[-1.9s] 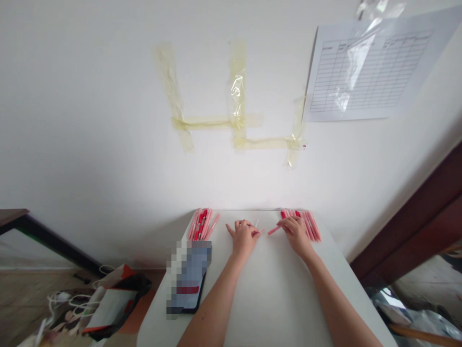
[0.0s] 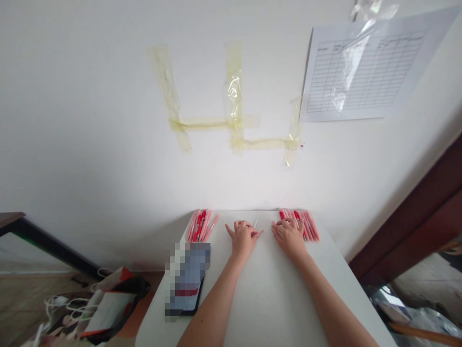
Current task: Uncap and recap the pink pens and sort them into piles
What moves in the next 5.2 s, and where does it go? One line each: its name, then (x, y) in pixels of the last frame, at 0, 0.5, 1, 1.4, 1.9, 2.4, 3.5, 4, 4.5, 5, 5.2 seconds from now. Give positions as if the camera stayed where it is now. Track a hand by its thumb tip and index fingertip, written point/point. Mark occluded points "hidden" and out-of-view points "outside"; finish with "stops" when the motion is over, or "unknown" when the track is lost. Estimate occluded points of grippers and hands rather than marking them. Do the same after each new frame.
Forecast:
right hand: (275, 230)/(272, 227) (268, 235)/(265, 230) (268, 234)/(266, 233) (274, 230)/(268, 229) (272, 235)/(266, 236) (272, 234)/(267, 235) (270, 232)/(267, 232) (270, 232)/(265, 232) (269, 233)/(266, 232) (266, 237)/(264, 235) (267, 235)/(265, 234)

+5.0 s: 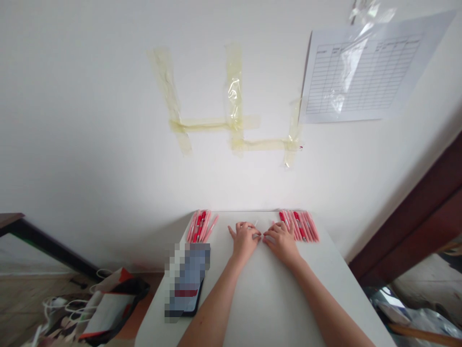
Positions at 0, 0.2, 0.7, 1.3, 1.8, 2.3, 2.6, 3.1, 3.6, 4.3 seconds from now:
pink pen grip section: (255, 233) (252, 231) (251, 232) (253, 230) (252, 229) (248, 228) (247, 228) (248, 227) (248, 227) (252, 229)
thin white pen refill: (256, 224) (255, 223) (255, 225) (261, 228) (265, 228) (277, 222) (276, 222) (265, 224) (261, 232) (261, 234)
left hand: (260, 238)/(261, 236) (255, 235)/(257, 232) (253, 233)/(252, 234) (257, 231)/(257, 230) (255, 231)/(255, 230) (249, 228)/(249, 227) (249, 228)/(248, 228) (250, 228)/(249, 228) (250, 228)/(249, 228) (254, 231)/(253, 230)
right hand: (265, 238)/(264, 235) (267, 236)/(265, 235) (269, 234)/(267, 232) (273, 230)/(271, 223) (276, 227)/(273, 225) (282, 222)/(279, 222) (279, 220)/(277, 222) (262, 219)/(267, 224) (260, 217)/(264, 219) (262, 229)/(258, 224)

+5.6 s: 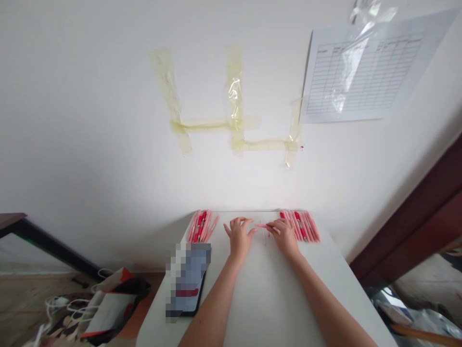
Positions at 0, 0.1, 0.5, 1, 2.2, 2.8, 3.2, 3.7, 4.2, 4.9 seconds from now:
pink pen grip section: (261, 226) (265, 222) (268, 221) (261, 229) (260, 227) (253, 228) (251, 228) (251, 230) stops
left hand: (255, 231)/(253, 222) (253, 229)/(251, 221) (254, 230)/(253, 223) (258, 233)/(258, 229) (257, 227)/(257, 226) (254, 227)/(251, 228) (251, 226)/(248, 232) (251, 228)/(249, 236) (251, 227)/(249, 236) (244, 229)/(244, 228)
right hand: (268, 227)/(266, 226) (272, 224)/(270, 223) (274, 223)/(272, 222) (268, 228)/(268, 226) (268, 228)/(267, 227) (271, 226)/(271, 227) (262, 232)/(264, 233) (260, 235)/(259, 234) (260, 233)/(260, 232) (280, 223)/(278, 223)

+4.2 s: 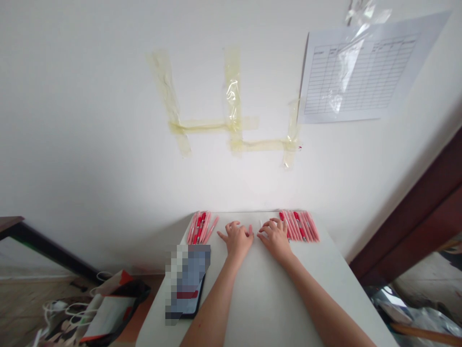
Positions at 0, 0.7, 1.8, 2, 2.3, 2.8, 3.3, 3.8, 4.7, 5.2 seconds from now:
thin white pen refill: (261, 233) (261, 233) (261, 233) (261, 233) (261, 233) (259, 228) (263, 219) (271, 219) stops
left hand: (250, 228)/(249, 236) (243, 230)/(243, 229) (258, 237)/(261, 236) (257, 236)/(260, 237) (251, 231)/(254, 231) (246, 229)/(248, 227) (247, 228)/(249, 228) (250, 230)/(255, 229) (258, 233)/(259, 231) (259, 232)/(260, 231)
right hand: (260, 234)/(259, 232) (279, 224)/(277, 223) (278, 225)/(275, 224) (275, 226)/(272, 225) (264, 227)/(267, 229) (264, 227)/(263, 231) (266, 218)/(264, 221) (271, 220)/(271, 219) (275, 219)/(281, 212) (270, 222)/(276, 215)

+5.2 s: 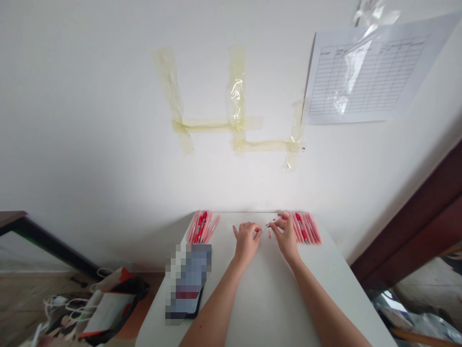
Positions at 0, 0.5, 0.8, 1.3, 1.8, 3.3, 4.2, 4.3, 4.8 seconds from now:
thin white pen refill: (272, 223) (275, 221) (282, 219) (283, 219) (282, 219) (254, 221) stops
left hand: (260, 233)/(261, 232) (259, 233)/(259, 226) (255, 235)/(250, 228) (250, 231)/(250, 230) (254, 231)/(254, 229) (248, 229)/(247, 231) (252, 233)/(251, 226) (257, 234)/(256, 228) (271, 236)/(269, 234)
right hand: (272, 223)/(278, 216) (274, 222)/(281, 215) (279, 220)/(287, 213) (281, 219)/(289, 214) (280, 219)/(287, 213) (276, 226)/(274, 223) (277, 235)/(274, 231) (277, 234)/(274, 230) (284, 225)/(283, 219)

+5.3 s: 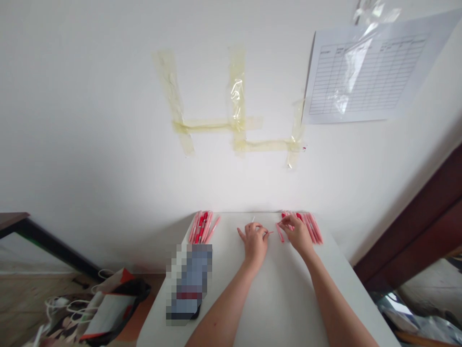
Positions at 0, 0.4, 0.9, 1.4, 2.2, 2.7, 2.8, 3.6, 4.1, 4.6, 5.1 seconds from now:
pink pen barrel: (280, 233) (280, 233) (280, 233) (280, 233) (280, 233) (280, 233) (280, 233) (271, 234) (272, 231) (272, 229) (270, 228)
left hand: (268, 235)/(268, 234) (264, 233)/(265, 231) (262, 232)/(263, 230) (261, 232)/(263, 230) (264, 232)/(265, 231) (265, 232)/(265, 232) (264, 231)/(263, 231) (257, 229)/(257, 228) (256, 230)/(256, 230) (259, 232)/(259, 231) (259, 229)/(261, 226)
right hand: (281, 224)/(282, 223) (275, 226)/(274, 225) (274, 227)/(273, 227) (274, 228)/(272, 228) (270, 230)/(269, 231) (274, 228)/(269, 225) (279, 226)/(273, 223) (276, 233)/(271, 231) (278, 230)/(277, 232) (277, 228)/(276, 229) (274, 229)/(272, 229)

